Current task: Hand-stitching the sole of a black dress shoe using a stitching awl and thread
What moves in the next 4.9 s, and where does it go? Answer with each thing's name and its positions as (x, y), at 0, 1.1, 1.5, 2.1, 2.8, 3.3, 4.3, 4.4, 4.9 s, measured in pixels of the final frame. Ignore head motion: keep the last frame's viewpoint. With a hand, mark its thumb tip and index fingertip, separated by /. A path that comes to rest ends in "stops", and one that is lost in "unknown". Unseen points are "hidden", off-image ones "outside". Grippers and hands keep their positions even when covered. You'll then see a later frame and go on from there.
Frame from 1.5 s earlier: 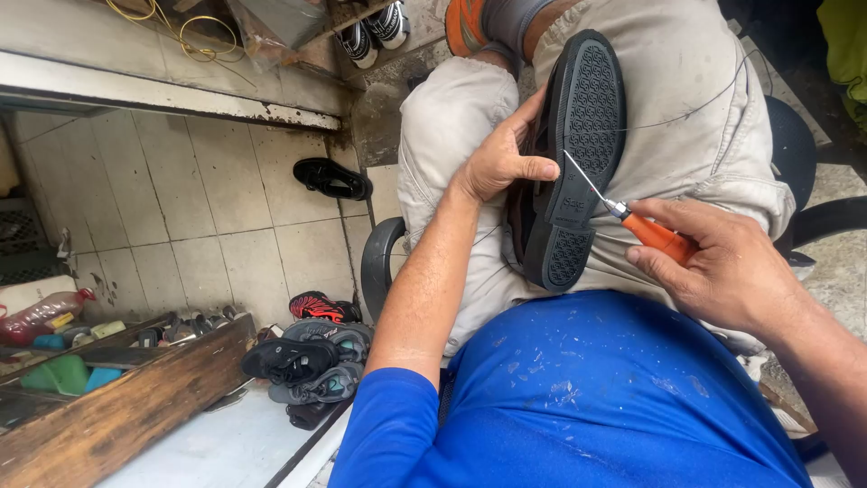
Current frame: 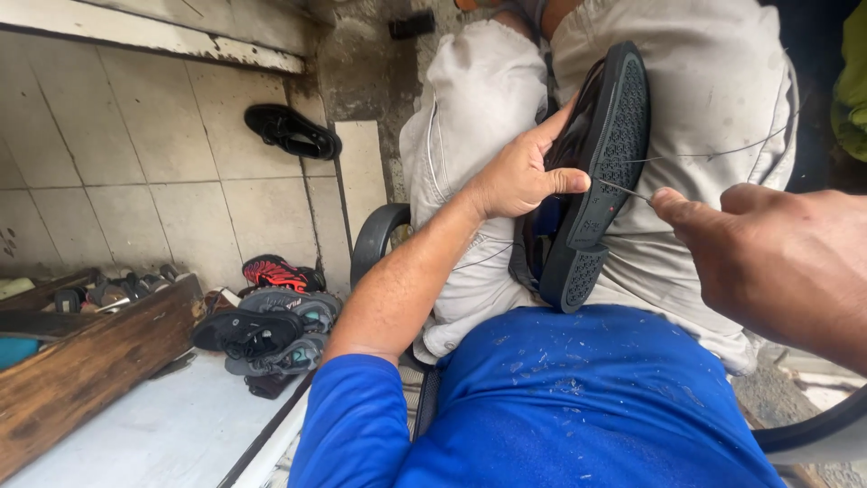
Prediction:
black patent dress shoe: (588, 179) (533, 258) (529, 247) (542, 229) (531, 223) (524, 226) (528, 226) (529, 225) (572, 223)
orange-handled stitching awl: (653, 201) (671, 259) (667, 252) (667, 238) (636, 224) (619, 218) (616, 218) (607, 213) (692, 252)
black stitching thread: (711, 155) (700, 166) (694, 174) (700, 165) (685, 157) (680, 157) (687, 156) (687, 154) (719, 165)
left hand: (591, 183)/(585, 91) (507, 308)/(481, 274) (468, 338)/(514, 278) (538, 295)/(527, 276) (524, 292)/(540, 238) (520, 290)/(529, 249) (524, 291)/(534, 254) (525, 290)/(531, 258) (526, 265)/(568, 247)
right hand: (698, 235)/(661, 191) (695, 284)/(677, 249) (692, 277)/(670, 238) (686, 257)/(666, 225) (657, 242)/(638, 210) (646, 236)/(625, 209) (636, 233)/(618, 207) (634, 228)/(607, 204) (711, 284)/(691, 234)

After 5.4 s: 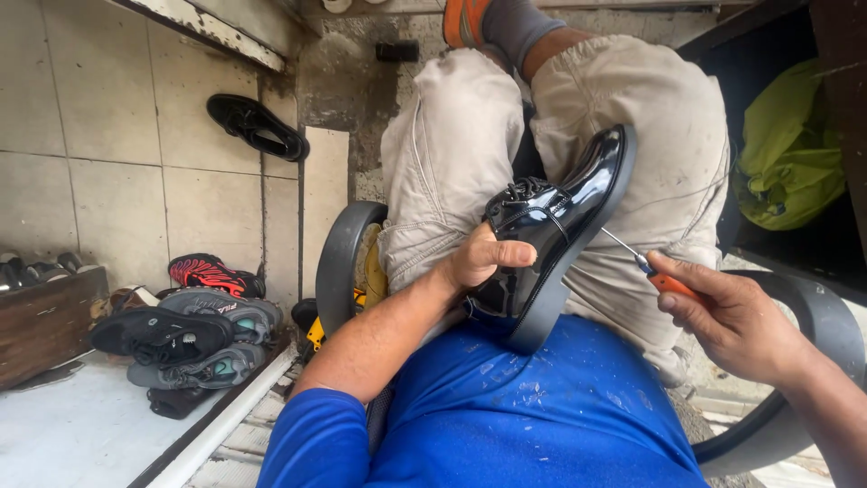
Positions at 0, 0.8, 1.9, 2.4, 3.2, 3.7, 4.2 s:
black patent dress shoe: (553, 237) (555, 238) (550, 229) (543, 228) (540, 224) (584, 186) (617, 244)
orange-handled stitching awl: (654, 275) hidden (641, 262) (649, 270) (620, 239) hidden hidden
left hand: (532, 252)/(558, 212) (533, 251)/(575, 240) (539, 262)/(554, 227) (531, 265)/(536, 241) (529, 262)/(537, 236) (557, 286)/(571, 241) (618, 292)/(626, 251)
right hand: (666, 303)/(650, 258) (589, 234)/(610, 256) (666, 301)/(647, 258) (660, 289)/(644, 257) (624, 258)/(611, 228) (616, 209)/(623, 223) (652, 237)/(692, 263)

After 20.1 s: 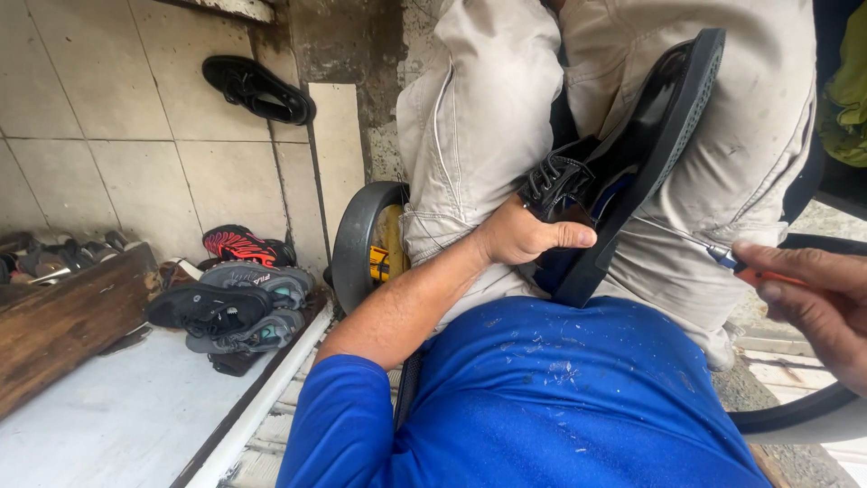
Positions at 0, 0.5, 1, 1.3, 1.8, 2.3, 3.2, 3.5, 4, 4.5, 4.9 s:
black patent dress shoe: (623, 174) (625, 166) (616, 169) (614, 170) (644, 188) (602, 178) (613, 184) (629, 205) stops
orange-handled stitching awl: (738, 268) (726, 251) (689, 238) (677, 237) (729, 252) (792, 269) (864, 299) hidden hidden hidden hidden
black stitching thread: (752, 197) (752, 197) (752, 197) (752, 197) (797, 191) (857, 183) hidden hidden hidden hidden hidden
left hand: (594, 234)/(595, 183) (591, 232)/(590, 192) (588, 232)/(588, 195) (587, 230)/(588, 202) (577, 236)/(630, 201) (583, 201)/(609, 175) (592, 199)/(612, 183) (618, 224)/(638, 204) (594, 242)/(550, 243) (492, 260)/(492, 263) (547, 245)/(542, 195)
right hand: (761, 288)/(739, 247) (747, 274)/(723, 235) (723, 254)/(694, 227) (694, 257)/(681, 226) (683, 213)/(687, 210) outside (714, 218)/(719, 230) (704, 210)/(718, 230) (707, 211)/(719, 229) (708, 216)/(703, 228) (708, 222)/(708, 235)

